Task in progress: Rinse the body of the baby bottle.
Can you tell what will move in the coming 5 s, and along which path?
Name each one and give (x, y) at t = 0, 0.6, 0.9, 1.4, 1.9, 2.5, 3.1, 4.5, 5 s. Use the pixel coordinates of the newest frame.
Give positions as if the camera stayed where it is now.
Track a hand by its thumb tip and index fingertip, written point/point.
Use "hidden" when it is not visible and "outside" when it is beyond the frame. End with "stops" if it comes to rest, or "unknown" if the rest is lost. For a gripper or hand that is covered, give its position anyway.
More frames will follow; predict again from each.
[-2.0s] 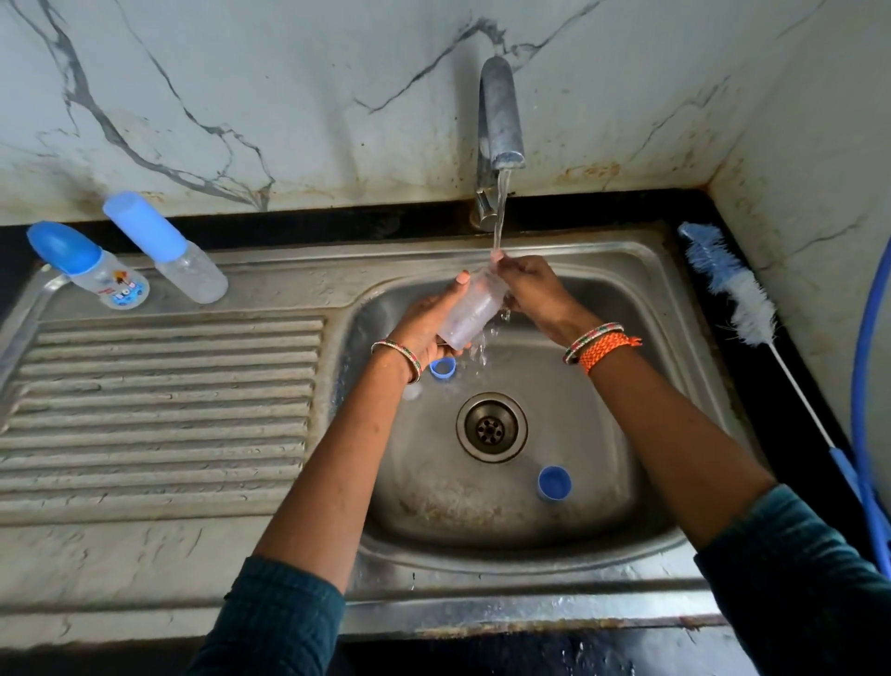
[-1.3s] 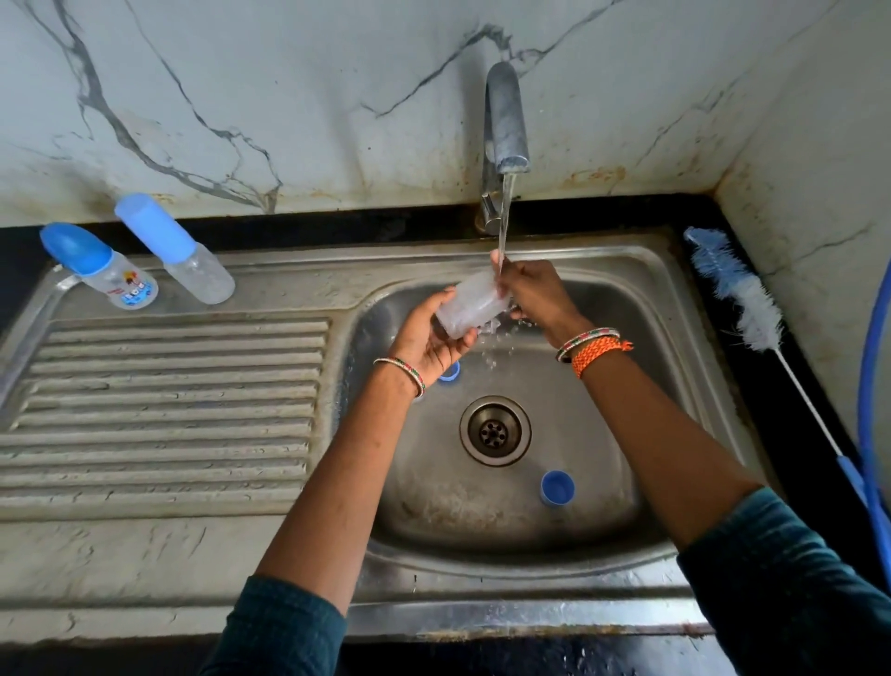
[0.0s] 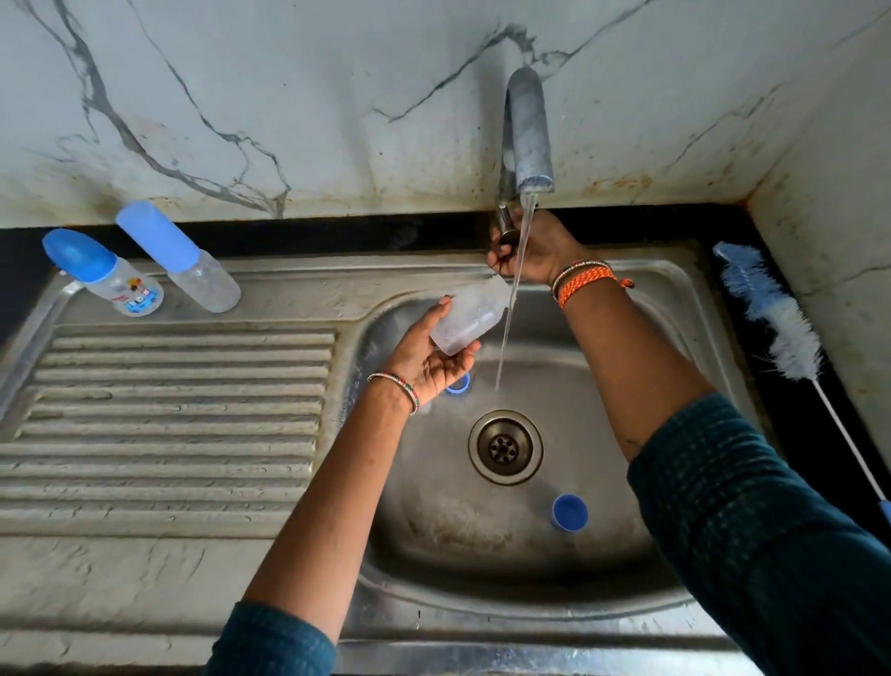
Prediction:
translucent baby bottle body: (469, 315) (471, 318) (479, 319) (475, 313) (475, 316) (487, 321) (493, 323) (495, 304) (511, 314)
left hand: (455, 302)/(471, 330) (454, 305)/(472, 333) (466, 308)/(480, 328) (457, 301)/(484, 348) (456, 303)/(482, 336) (472, 328)/(508, 365) (470, 325)/(518, 349) (456, 285)/(473, 294) (514, 333)/(540, 357)
right hand: (510, 223)/(502, 223) (515, 230)/(501, 243) (506, 268)/(513, 301) (497, 271)/(492, 296) (498, 292)/(488, 287) (497, 280)/(502, 272) (471, 281)/(474, 273) (510, 297)/(498, 298) (480, 279)/(502, 260)

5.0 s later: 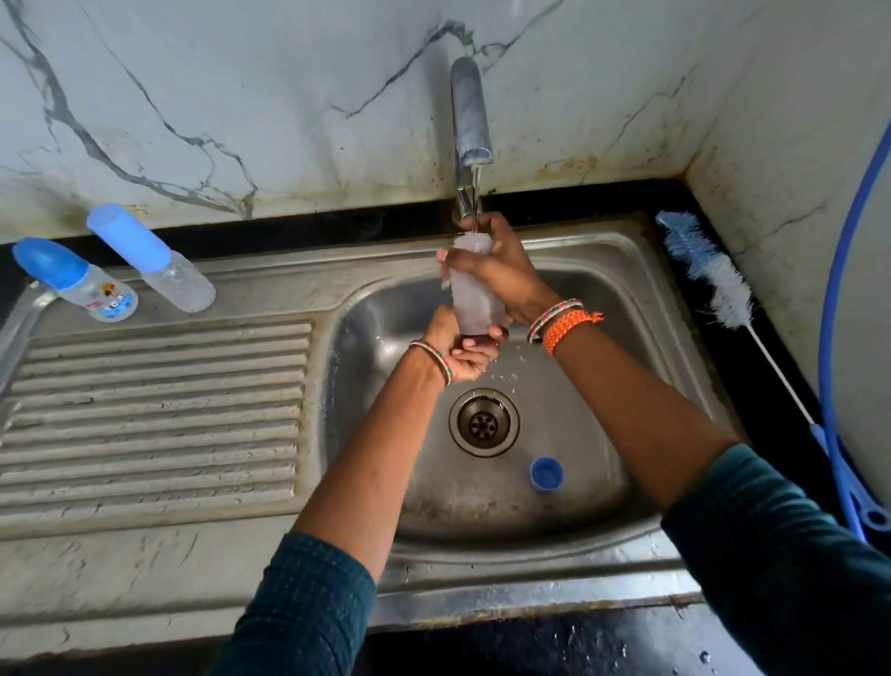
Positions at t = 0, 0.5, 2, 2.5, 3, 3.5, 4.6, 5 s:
translucent baby bottle body: (473, 286) (457, 256) (469, 274) (488, 244) (463, 306) (467, 273) (457, 300) (461, 279)
left hand: (479, 306)/(503, 324) (450, 266)/(477, 288) (456, 271)/(484, 291) (429, 277)/(460, 300) (414, 316)/(430, 323) (441, 273)/(456, 285) (452, 286)/(470, 303) (442, 279)/(452, 281)
right hand: (441, 255)/(460, 236) (425, 259)/(437, 237) (453, 274)/(462, 225) (463, 250)/(494, 214) (447, 301)/(463, 277) (475, 260)/(442, 281) (444, 264)/(465, 280) (469, 235)/(475, 253)

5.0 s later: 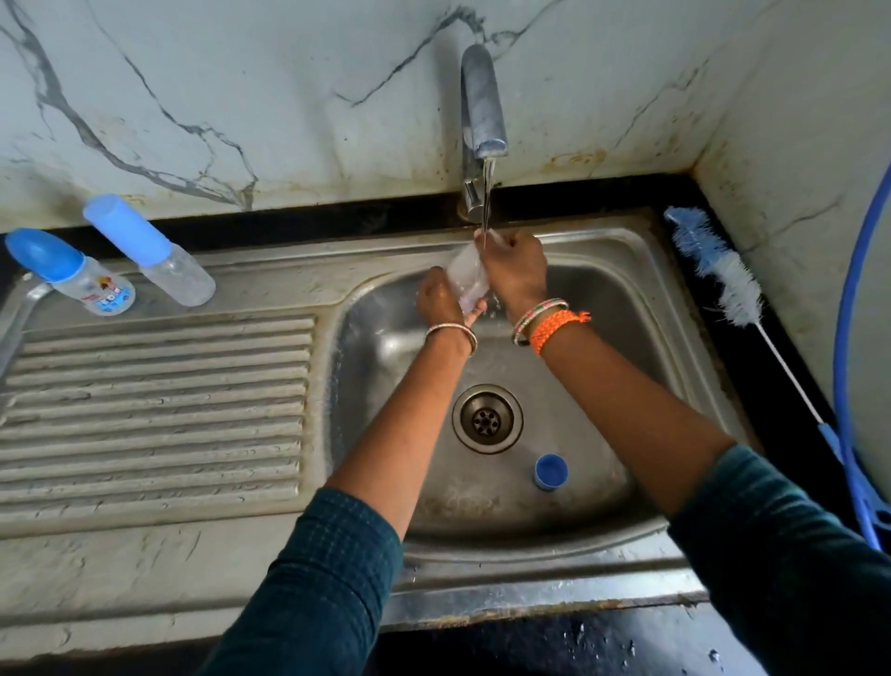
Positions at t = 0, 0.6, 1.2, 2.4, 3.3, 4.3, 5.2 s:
translucent baby bottle body: (468, 275) (452, 274) (456, 287) (463, 309) (476, 282) (266, 419) outside
left hand: (449, 275)/(459, 277) (422, 277)/(446, 286) (436, 263)/(432, 282) (416, 318)/(422, 313) (470, 279)/(466, 264) (220, 405)/(234, 408) outside
right hand: (477, 230)/(482, 248) (476, 268)/(474, 256) (487, 283)/(475, 273) (444, 301)/(461, 271) (494, 290)/(476, 292) (253, 392)/(269, 410) outside

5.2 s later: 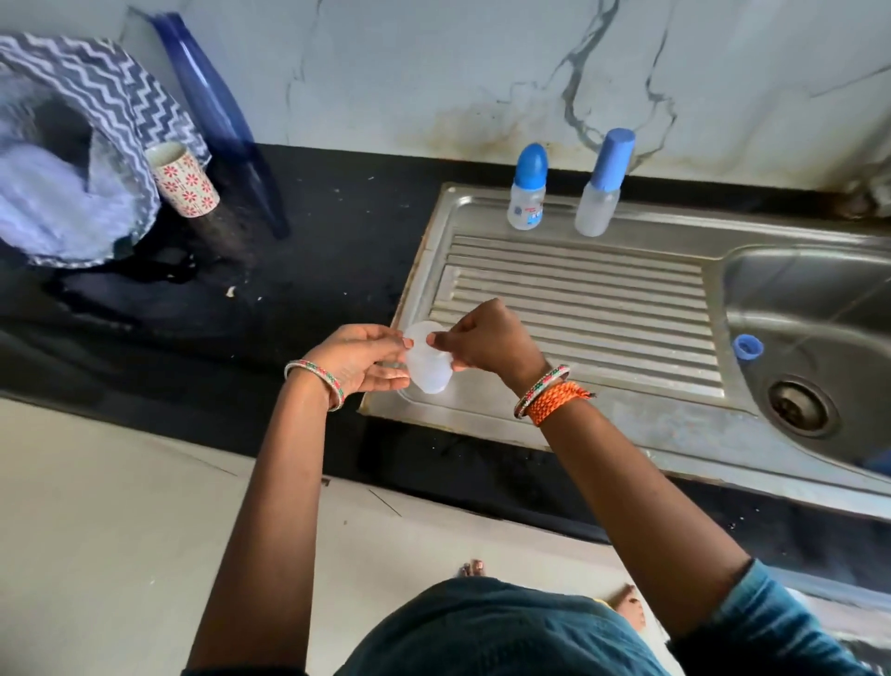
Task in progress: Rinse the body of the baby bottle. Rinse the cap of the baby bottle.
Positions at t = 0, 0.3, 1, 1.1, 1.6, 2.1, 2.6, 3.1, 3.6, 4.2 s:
translucent baby bottle body: (429, 357) (429, 355) (479, 358) hidden hidden hidden hidden hidden hidden hidden
blue bottle screw ring cap: (748, 347) (748, 347) (748, 347) (743, 346) (839, 284) outside outside outside outside outside
left hand: (414, 349)/(412, 346) (391, 317)/(399, 311) (790, 292)/(798, 299) (780, 294)/(801, 296) (824, 281)/(834, 268) outside outside outside outside outside
right hand: (431, 332)/(449, 351) (446, 313)/(467, 337) (787, 338)/(781, 333) (761, 346)/(751, 336) (852, 283)/(863, 279) outside outside outside outside outside

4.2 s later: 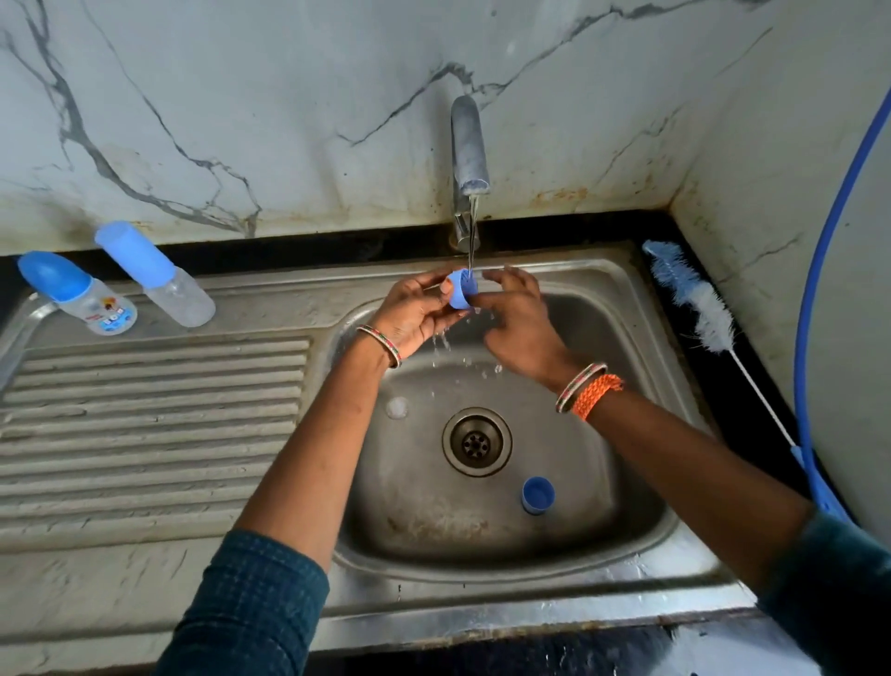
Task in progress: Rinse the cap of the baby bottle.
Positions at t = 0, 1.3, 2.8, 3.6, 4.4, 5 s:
blue bottle screw ring cap: (462, 289) (479, 282) (471, 267) (450, 263) (457, 283) (469, 286)
left hand: (449, 287)/(462, 272) (468, 290)/(477, 303) (456, 267)/(443, 296) (449, 278)/(459, 258) (446, 272)/(460, 277) (431, 247)/(477, 288)
right hand: (497, 332)/(461, 291) (476, 297)/(478, 260) (460, 275)/(458, 263) (456, 261)/(460, 274) (447, 282)/(463, 270) (463, 260)/(448, 291)

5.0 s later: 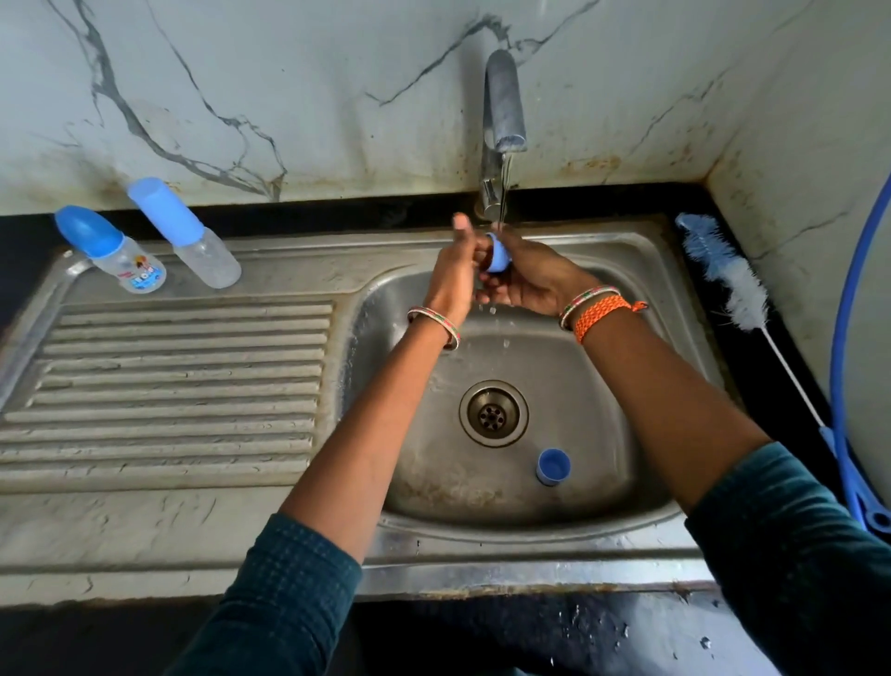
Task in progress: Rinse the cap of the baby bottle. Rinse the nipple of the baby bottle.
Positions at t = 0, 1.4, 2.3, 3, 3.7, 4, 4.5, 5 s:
blue bottle screw ring cap: (496, 254) (422, 431) (48, 530) stops
clear bottle nipple: (416, 377) (416, 377) (416, 377) (416, 377) (446, 317) (498, 259) (491, 236) (488, 268)
left hand: (460, 210)/(505, 255) (328, 387)/(342, 365) outside (324, 364)/(345, 366) (436, 308)/(438, 301) (500, 262)/(501, 259) (481, 243)/(492, 265) (468, 269)/(484, 264)
right hand: (490, 227)/(474, 257) (412, 441)/(422, 416) (24, 561)/(14, 486) (448, 378)/(433, 372) (442, 313)/(439, 310) (499, 247)/(495, 256) (487, 230)/(483, 247) (480, 251)/(477, 263)

